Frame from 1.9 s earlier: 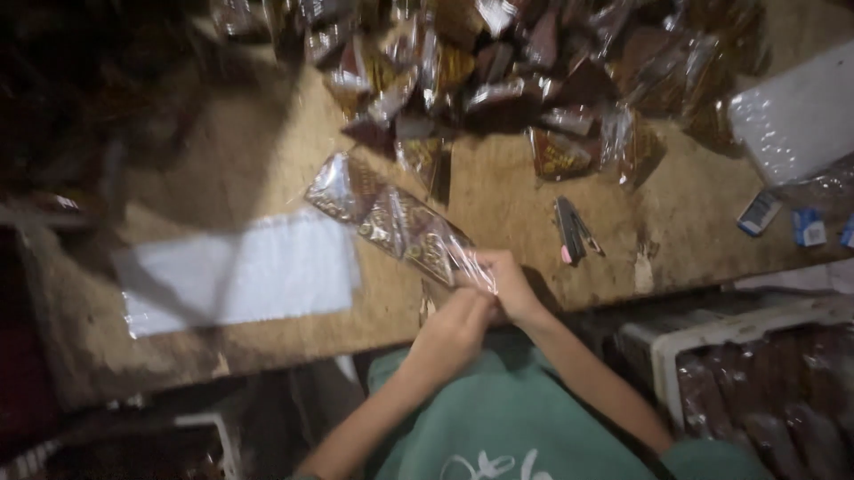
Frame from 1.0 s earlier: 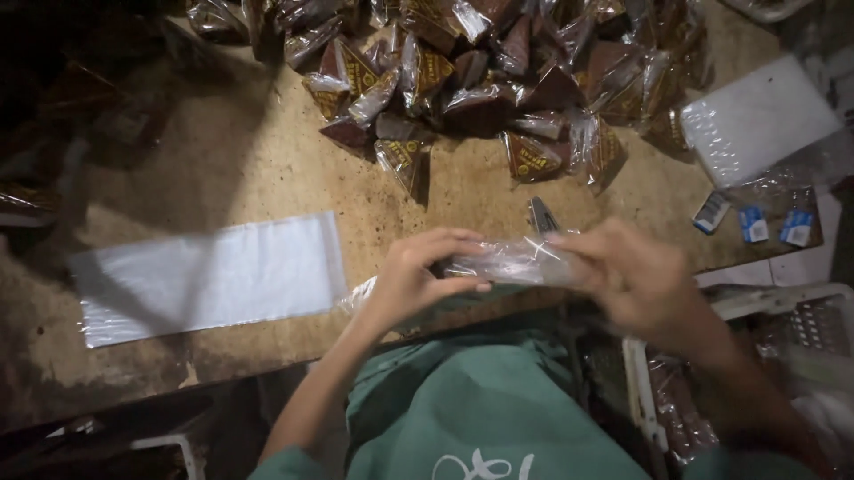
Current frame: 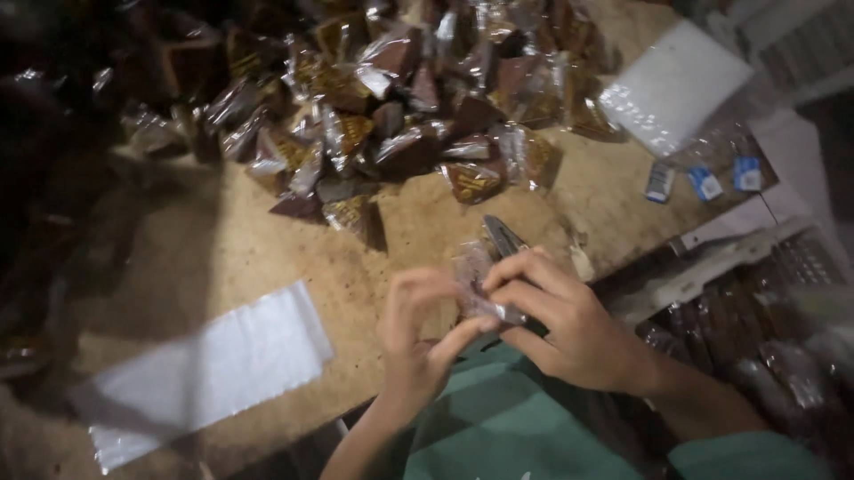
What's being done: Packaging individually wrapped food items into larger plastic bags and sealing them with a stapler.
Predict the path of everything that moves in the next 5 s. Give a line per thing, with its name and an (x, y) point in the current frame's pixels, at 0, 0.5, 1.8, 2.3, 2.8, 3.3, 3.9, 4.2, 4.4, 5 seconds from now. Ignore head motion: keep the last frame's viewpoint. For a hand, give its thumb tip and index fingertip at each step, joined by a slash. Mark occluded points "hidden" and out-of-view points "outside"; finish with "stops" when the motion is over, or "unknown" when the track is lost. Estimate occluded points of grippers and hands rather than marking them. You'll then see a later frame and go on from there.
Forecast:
clear bag of wrapped snacks: (470, 287) (502, 275) (482, 248) (461, 278) (709, 358) hidden hidden hidden hidden hidden
small stapler with pink tip: (504, 239) (507, 226) (594, 188) (550, 232) stops
long clear plastic bag: hidden hidden hidden hidden (224, 356) (224, 356) (227, 332) (258, 329) (262, 323) (270, 323)
wrapped brown triangular snacks: hidden hidden hidden hidden hidden hidden (446, 260) (452, 272) (448, 265) (421, 256)
left hand: (492, 321)/(461, 288) (521, 311)/(513, 274) (483, 277)/(519, 202) (460, 322)/(507, 294) (338, 339)/(312, 344) (294, 332)/(309, 347) (237, 357)/(250, 387) (367, 319)/(348, 332) (405, 283)/(389, 264) (378, 333)/(355, 317)
right hand: (490, 322)/(490, 311) (514, 232)/(504, 268) (652, 149)/(592, 172) (497, 327)/(490, 274) (696, 397)/(713, 348) (394, 53)/(417, 53) (403, 197)/(421, 162) (461, 289)/(453, 271) (443, 270)/(472, 253) (409, 288)/(423, 228)

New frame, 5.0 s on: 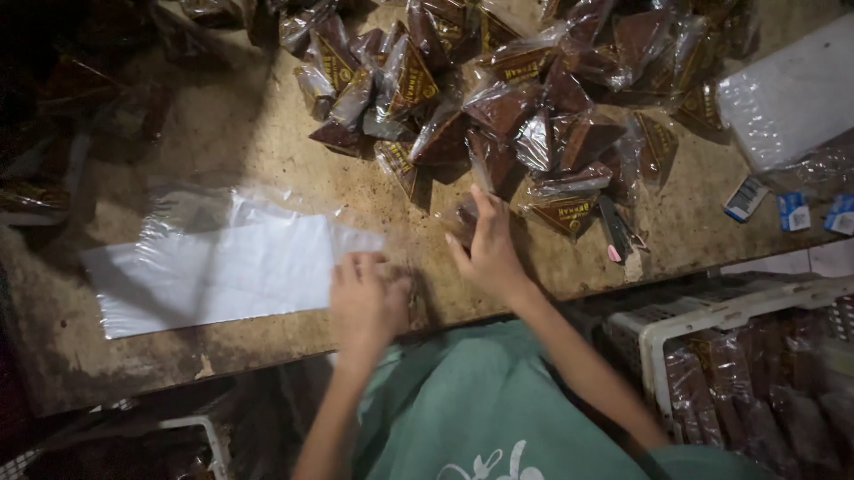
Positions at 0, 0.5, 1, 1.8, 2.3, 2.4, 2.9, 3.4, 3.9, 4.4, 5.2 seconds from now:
long clear plastic bag: (294, 243) (311, 234) (343, 245) (346, 213) (354, 214) (353, 223) (373, 245) (362, 233) (346, 204) (356, 228) (368, 240)
wrapped brown triangular snacks: (470, 216) (455, 243) (404, 298) (432, 255) (421, 252) (411, 254) (403, 258) (379, 237) (356, 217) (358, 228) (362, 249)
wrapped brown triangular snacks: (491, 157) (491, 157) (491, 157) (493, 158) (480, 204) (488, 228) (456, 272) (429, 262) (384, 231) hidden hidden
wrapped brown triangular snacks: (566, 213) (566, 213) (566, 213) (566, 213) (566, 213) (566, 213) (566, 213) (566, 213) (566, 213) (566, 213) (487, 211)
left hand: (400, 282)/(381, 259) (380, 288)/(371, 281) (373, 291)/(377, 281) (425, 194)/(392, 166) (457, 279)/(392, 225) (442, 267)/(381, 220) (464, 305)/(416, 231) (440, 293)/(413, 228) (389, 261)/(389, 257) (425, 239)/(407, 226) (434, 272)/(436, 226)
right hand: (444, 244)/(479, 186) (459, 280)/(442, 226) (434, 314)/(406, 269) (469, 171)/(490, 142) (455, 227)/(478, 187) (467, 252)/(485, 214) (441, 280)/(460, 245) (458, 275)/(444, 240) (436, 263)/(425, 257) (509, 251)/(507, 228) (468, 219)/(505, 170)

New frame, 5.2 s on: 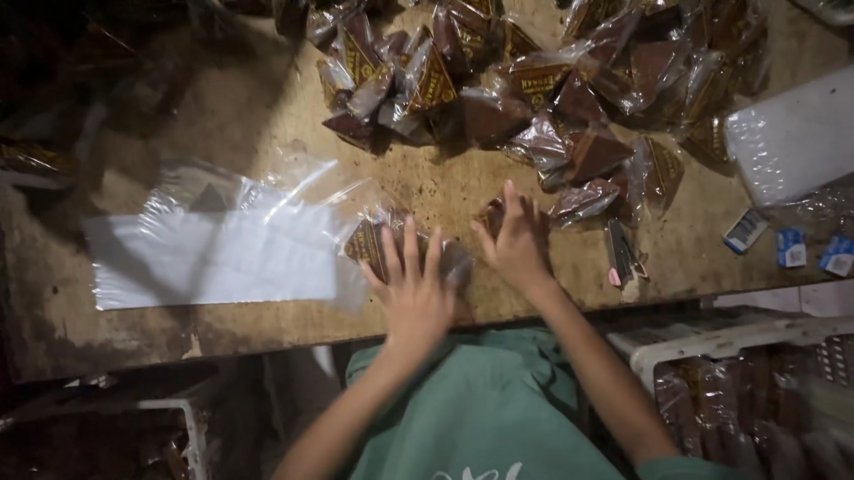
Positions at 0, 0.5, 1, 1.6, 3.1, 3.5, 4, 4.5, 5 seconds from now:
long clear plastic bag: (374, 233) (379, 227) (371, 232) (363, 240) (359, 200) (372, 206) (376, 194) (382, 210) (403, 216)
wrapped brown triangular snacks: (367, 241) (364, 231) (335, 230) (324, 224) (314, 168) (321, 165) (328, 150) (332, 173) (336, 181)
wrapped brown triangular snacks: (494, 216) (453, 267) (427, 244) hidden hidden hidden hidden hidden hidden
wrapped brown triangular snacks: hidden hidden (490, 112) (456, 192) (402, 231) (398, 231) (398, 221) hidden hidden
wrapped brown triangular snacks: hidden hidden hidden hidden (542, 178) (542, 178) (549, 221) (444, 281) (467, 247)
left hand: (436, 271)/(443, 225) (428, 282)/(424, 277) (443, 268)/(422, 252) (413, 169)/(427, 161) (388, 245)/(388, 244) (452, 284)/(452, 275) (474, 275)/(508, 234) (428, 299)/(428, 290) (483, 285)/(456, 283)
right hand: (474, 222)/(515, 177) (454, 263)/(451, 250) (448, 272)/(439, 256) (449, 221)/(445, 173) (448, 252)/(439, 254) (576, 226)/(560, 194) (529, 227)/(559, 200) (454, 302)/(430, 262) (478, 280)/(470, 257)

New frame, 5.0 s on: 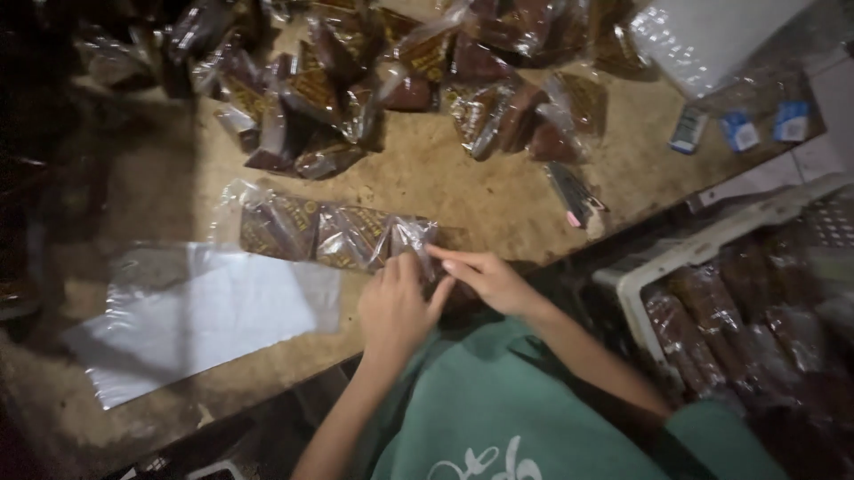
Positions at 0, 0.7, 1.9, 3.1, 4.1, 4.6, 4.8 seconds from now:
small stapler with pink tip: (574, 195) (574, 195) (574, 195) (574, 195) (639, 232) (544, 178) (492, 200)
long clear plastic bag: (340, 236) (427, 237) (489, 293) (541, 260) (555, 212) (464, 214) (428, 227)
wrapped brown triangular snacks: (263, 227) (360, 236) hidden hidden hidden hidden hidden
left hand: (439, 274)/(413, 281) (508, 289)/(491, 234) (481, 299)/(470, 272) (555, 259)/(548, 221) (592, 255)/(594, 240) (473, 262)/(457, 180) (434, 266)/(410, 205)
right hand: (436, 271)/(423, 251) (524, 205)/(482, 213) (560, 257)/(535, 268) (550, 214)/(541, 242) (678, 208)/(608, 227) (564, 147)/(537, 180) (476, 198)/(499, 159)

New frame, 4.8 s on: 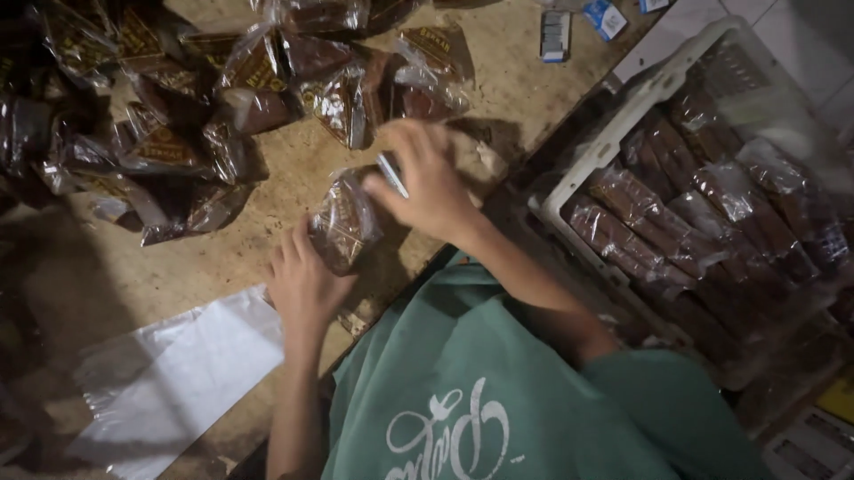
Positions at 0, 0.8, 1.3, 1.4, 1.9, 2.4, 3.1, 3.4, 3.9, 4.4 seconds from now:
small stapler with pink tip: (394, 175) (482, 153) stops
long clear plastic bag: (340, 227) (657, 167) hidden hidden hidden hidden hidden hidden hidden hidden
long clear plastic bag: (187, 347) (187, 347) (187, 347) (191, 343) (182, 336) (258, 273) (253, 276) (255, 284) (277, 262) (278, 265)
wrapped brown triangular snacks: hidden (429, 96) (429, 96) (429, 105) (391, 150) (389, 149) (373, 207) (372, 219) (335, 247) (321, 258)
left hand: (361, 261)/(313, 214) (257, 316)/(246, 325) (273, 300)/(254, 311) (262, 300)/(250, 309) (164, 328)/(175, 357) (343, 253)/(316, 250) (338, 265)/(315, 281) (326, 301)/(307, 299) (335, 296)/(331, 295) (166, 187)/(99, 179)
right hand: (366, 188)/(373, 140) (655, 173)/(677, 135) (440, 163)/(434, 140) (425, 134)/(412, 99) (379, 97)/(385, 52) (382, 213)/(387, 196) (353, 226)/(360, 161) (385, 240)/(356, 189) (335, 264)/(341, 233) (331, 141)/(316, 105)

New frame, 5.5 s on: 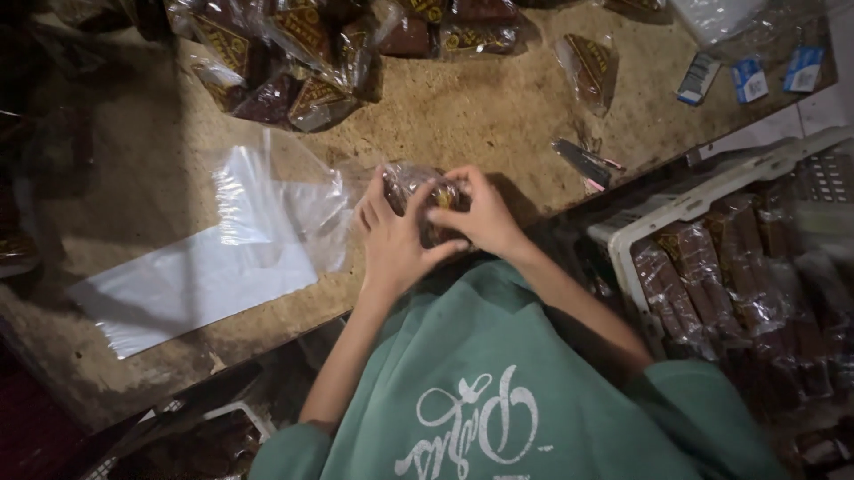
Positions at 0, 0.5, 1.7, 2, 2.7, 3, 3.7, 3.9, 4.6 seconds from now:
long clear plastic bag: (367, 200) (329, 138) (349, 150) (346, 147) (345, 156) (351, 156) (359, 170) (363, 167) (380, 178)
wrapped brown triangular snacks: (404, 193) (354, 160) (344, 155) (341, 154) (339, 160) (345, 160) (349, 170) (345, 167) hidden
wrapped brown triangular snacks: (447, 203) (384, 178) hidden hidden hidden hidden hidden hidden hidden
wrapped brown triangular snacks: hidden hidden (499, 105) (505, 145) (435, 248) (480, 198) (434, 229) (424, 195) (423, 202)
left hand: (459, 238)/(432, 183) (390, 203)/(390, 191) (474, 88)/(483, 55) (420, 231)/(401, 195) (392, 230)/(385, 221) (393, 229)/(389, 219) (410, 237)/(406, 235) (425, 231)/(422, 226) (409, 43)/(405, 35)
right hand: (433, 230)/(447, 177) (427, 201)/(410, 188) (494, 111)/(532, 59) (479, 168)/(518, 107) (463, 267)/(430, 226) (480, 230)/(472, 179) (439, 218)/(429, 206) (431, 209)/(423, 183) (505, 55)/outside

